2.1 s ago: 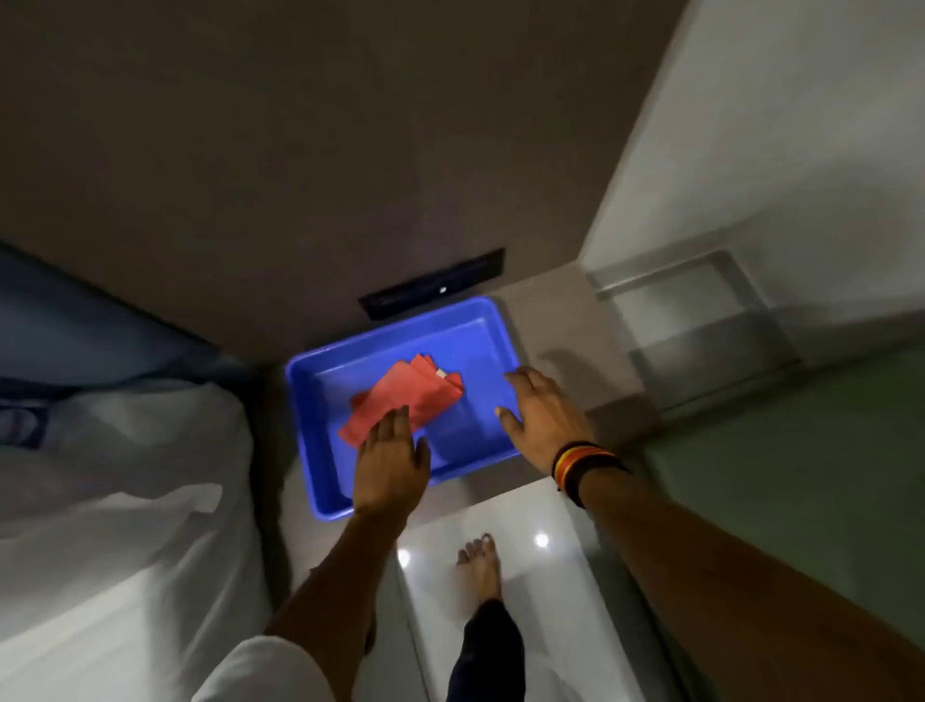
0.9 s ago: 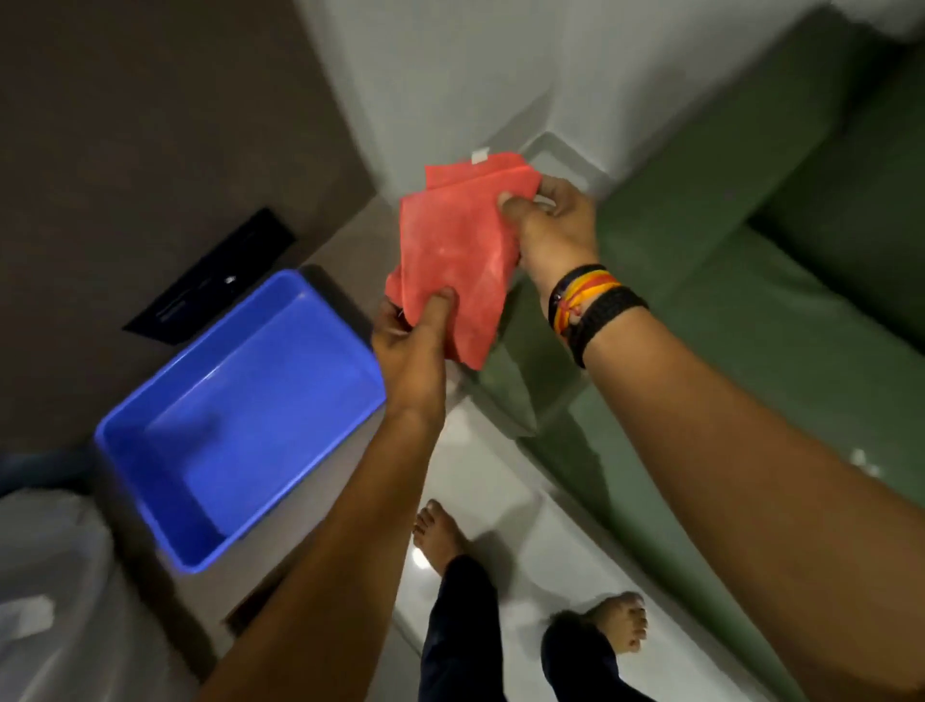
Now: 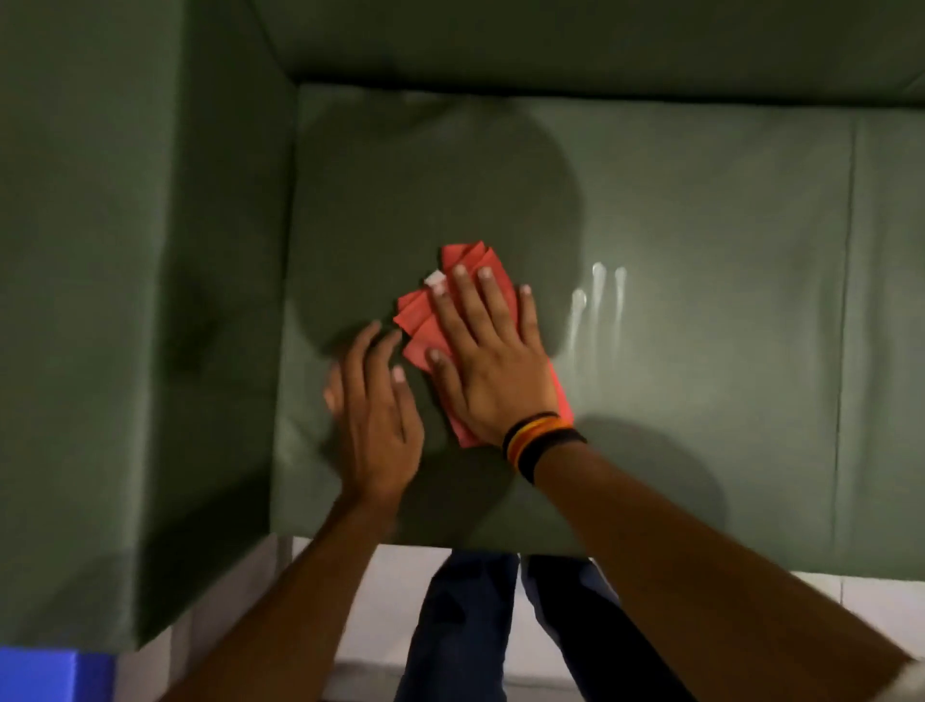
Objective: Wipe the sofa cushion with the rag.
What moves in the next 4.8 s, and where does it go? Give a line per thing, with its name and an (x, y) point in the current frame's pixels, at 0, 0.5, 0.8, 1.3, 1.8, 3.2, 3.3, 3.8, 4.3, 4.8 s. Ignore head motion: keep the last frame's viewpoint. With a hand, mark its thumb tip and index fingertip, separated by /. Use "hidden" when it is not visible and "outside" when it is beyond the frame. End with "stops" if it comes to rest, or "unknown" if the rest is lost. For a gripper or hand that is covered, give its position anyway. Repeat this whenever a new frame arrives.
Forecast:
red rag: (480, 342) (633, 379) (612, 229) (549, 296) (469, 193) outside outside outside outside outside
left hand: (389, 368)/(390, 335) (444, 307)/(436, 256) (441, 307)/(435, 256) (443, 308)/(432, 256) (439, 308)/(427, 272) (914, 329)/(919, 279) outside outside outside/(912, 261) outside/(919, 263)
right hand: (441, 348)/(447, 282) (593, 372)/(639, 322) (579, 239)/(593, 175) (504, 301)/(529, 238) (431, 220)/(428, 159) outside outside outside outside/(922, 169) outside

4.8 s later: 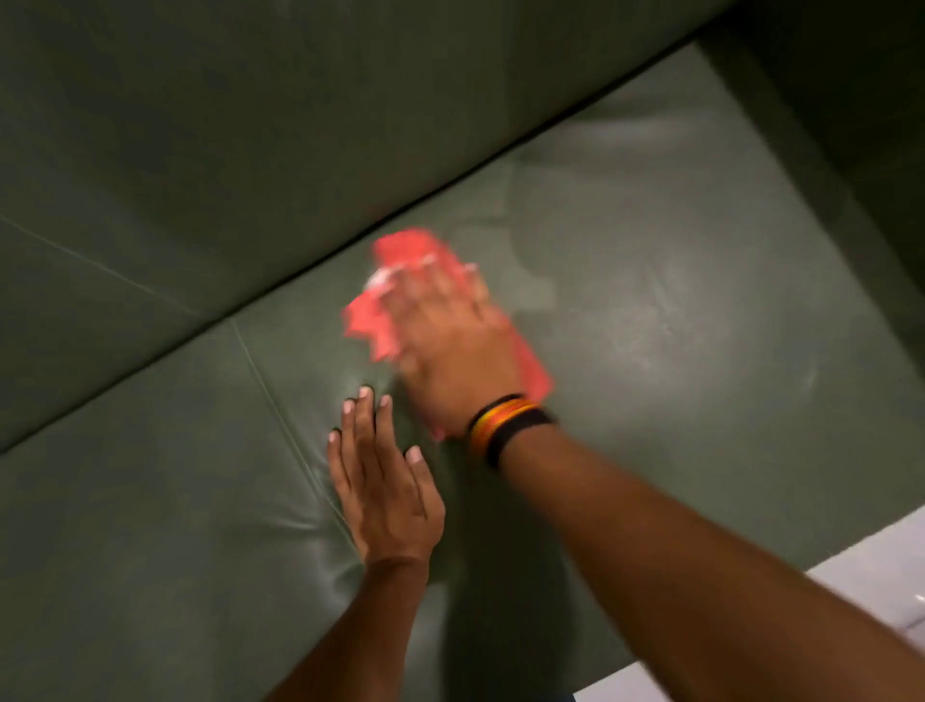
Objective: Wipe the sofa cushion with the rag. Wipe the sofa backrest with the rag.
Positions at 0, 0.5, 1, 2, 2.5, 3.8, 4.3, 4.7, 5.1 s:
red rag: (441, 330) (652, 225) (560, 312) outside outside (141, 199) outside outside hidden
right hand: (404, 356)/(391, 292) (607, 217)/(623, 159) (521, 309)/(530, 245) outside outside (179, 149)/(280, 164) unknown

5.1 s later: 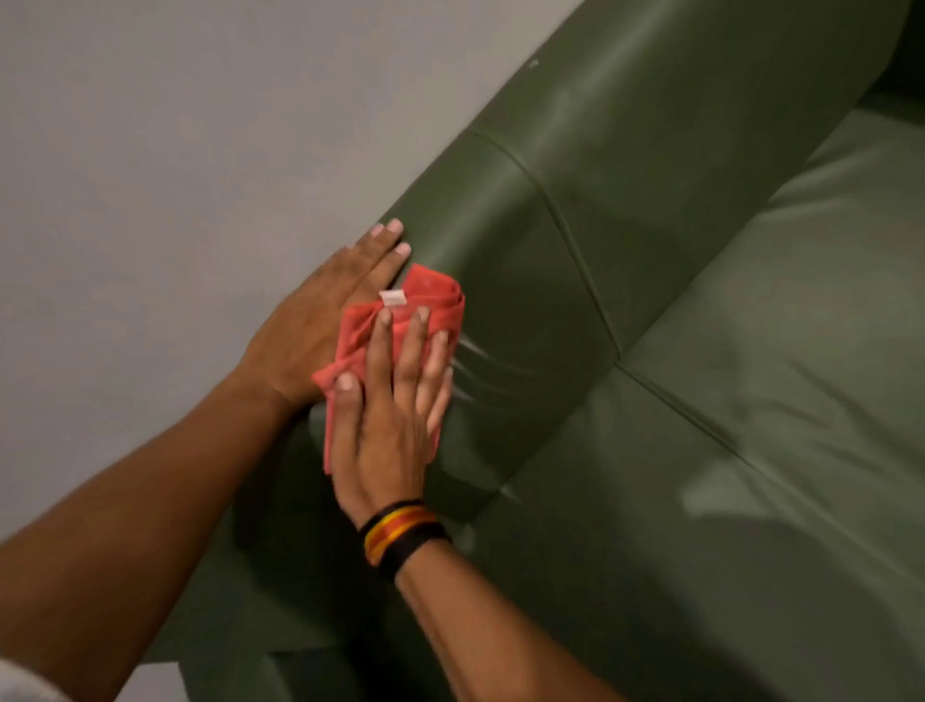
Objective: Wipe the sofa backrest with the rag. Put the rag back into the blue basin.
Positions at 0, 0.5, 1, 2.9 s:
red rag: (393, 365) (412, 418) (487, 421) outside
left hand: (393, 310)/(398, 246) (377, 298)/(396, 245) (374, 298)/(393, 245) outside
right hand: (347, 378)/(387, 313) (426, 384)/(483, 359) (509, 386)/(552, 382) outside

